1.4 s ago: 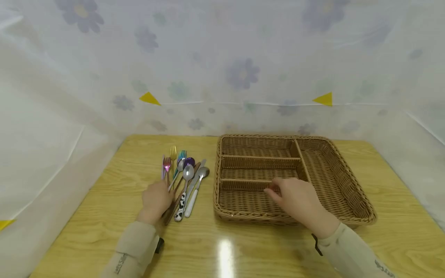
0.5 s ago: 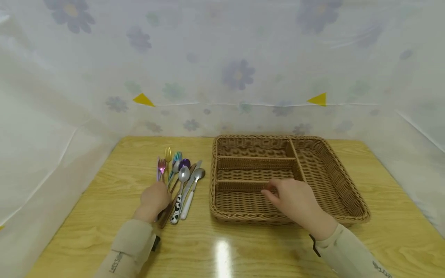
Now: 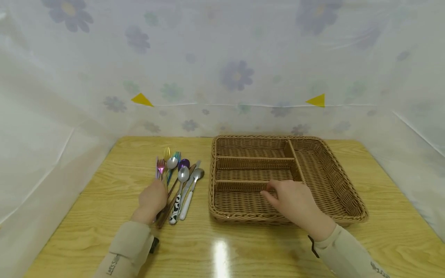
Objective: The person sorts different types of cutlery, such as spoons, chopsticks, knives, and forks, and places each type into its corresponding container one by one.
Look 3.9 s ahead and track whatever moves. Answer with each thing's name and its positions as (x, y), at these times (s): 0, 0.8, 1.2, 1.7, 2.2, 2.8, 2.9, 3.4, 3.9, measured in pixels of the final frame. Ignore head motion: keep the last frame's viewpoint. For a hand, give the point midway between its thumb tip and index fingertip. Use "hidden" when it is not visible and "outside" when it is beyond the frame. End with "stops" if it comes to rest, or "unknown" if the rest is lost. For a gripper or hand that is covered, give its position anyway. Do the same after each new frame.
plain silver spoon: (167, 179) (176, 167) (196, 167) (229, 171) (251, 182) (249, 188) (249, 186) (257, 168) (258, 152)
left hand: (161, 189) (172, 182) (190, 180) (216, 183) (238, 189) (235, 195) (230, 193) (185, 196) (186, 202)
right hand: (267, 194) (265, 192) (265, 193) (263, 184) (259, 185) (260, 190) (263, 189) (276, 171) (273, 155)

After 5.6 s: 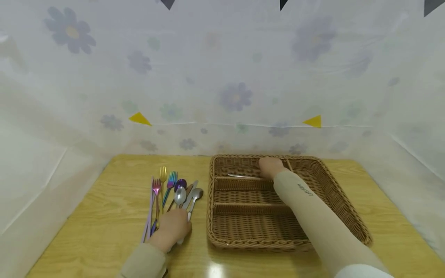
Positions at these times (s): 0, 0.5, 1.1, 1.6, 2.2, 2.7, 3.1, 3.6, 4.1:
white-handled spoon: (190, 214) (189, 205) (188, 201) (185, 195) (186, 194) (200, 192) (220, 195) (237, 199) (240, 201)
left hand: (187, 226) (188, 218) (180, 202) (179, 199) (185, 198) (198, 197) (216, 202) (232, 203) (233, 206)
right hand: (264, 171) (265, 173) (264, 173) (260, 178) (247, 180) (242, 184) (238, 190) (245, 201) (248, 203)

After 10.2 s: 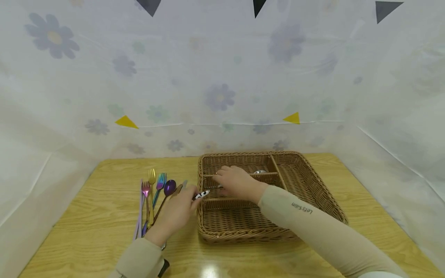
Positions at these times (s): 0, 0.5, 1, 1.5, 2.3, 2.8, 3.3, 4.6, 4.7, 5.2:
spoon with cow-print handle: (208, 192) (217, 195) (219, 193) (235, 175) (238, 171) (237, 174) (237, 176) hidden hidden hidden
purple spoon: (160, 208) (160, 208) (160, 208) (160, 208) (160, 208) (160, 208) (158, 197) (176, 181) (177, 182) (182, 186)
left hand: (203, 198) (210, 201) (204, 201) (177, 211) (162, 217) (157, 219) (157, 218) (180, 192) (180, 191) (187, 194)
right hand: (219, 188) (224, 197) (229, 194) (242, 178) (246, 173) (248, 172) (247, 170) (248, 169) (247, 170) (228, 177)

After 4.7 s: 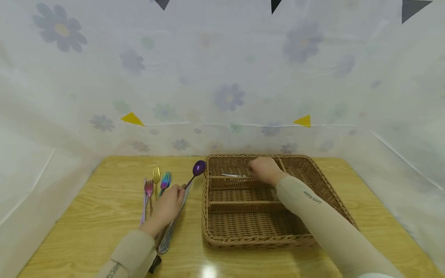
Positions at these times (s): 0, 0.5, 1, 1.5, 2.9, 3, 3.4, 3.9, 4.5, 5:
purple spoon: (186, 187) (192, 191) (208, 198) (223, 198) (240, 173) stops
left hand: (185, 192) (192, 196) (207, 201) (216, 203) (181, 214) (178, 215) (166, 222) (156, 221) (156, 216) (157, 216)
right hand: (254, 173) (235, 180) (221, 190) (220, 201) (247, 174) (248, 173) (253, 175) (253, 173) (256, 174) (256, 175)

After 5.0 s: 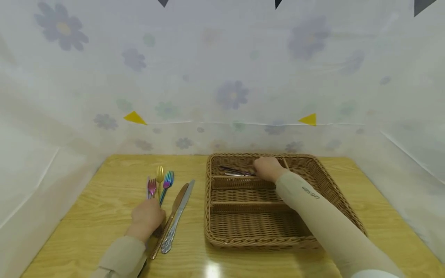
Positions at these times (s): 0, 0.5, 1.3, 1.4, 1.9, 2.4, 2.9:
gold fork: (159, 193) (160, 197) (164, 194) (166, 193) (194, 185) (222, 185) (235, 186)
left hand: (160, 215) (166, 211) (168, 202) (171, 202) (199, 199) (226, 197) (240, 195)
right hand: (260, 175) (261, 175) (255, 170) (253, 171) (246, 175) (237, 170) (234, 172)

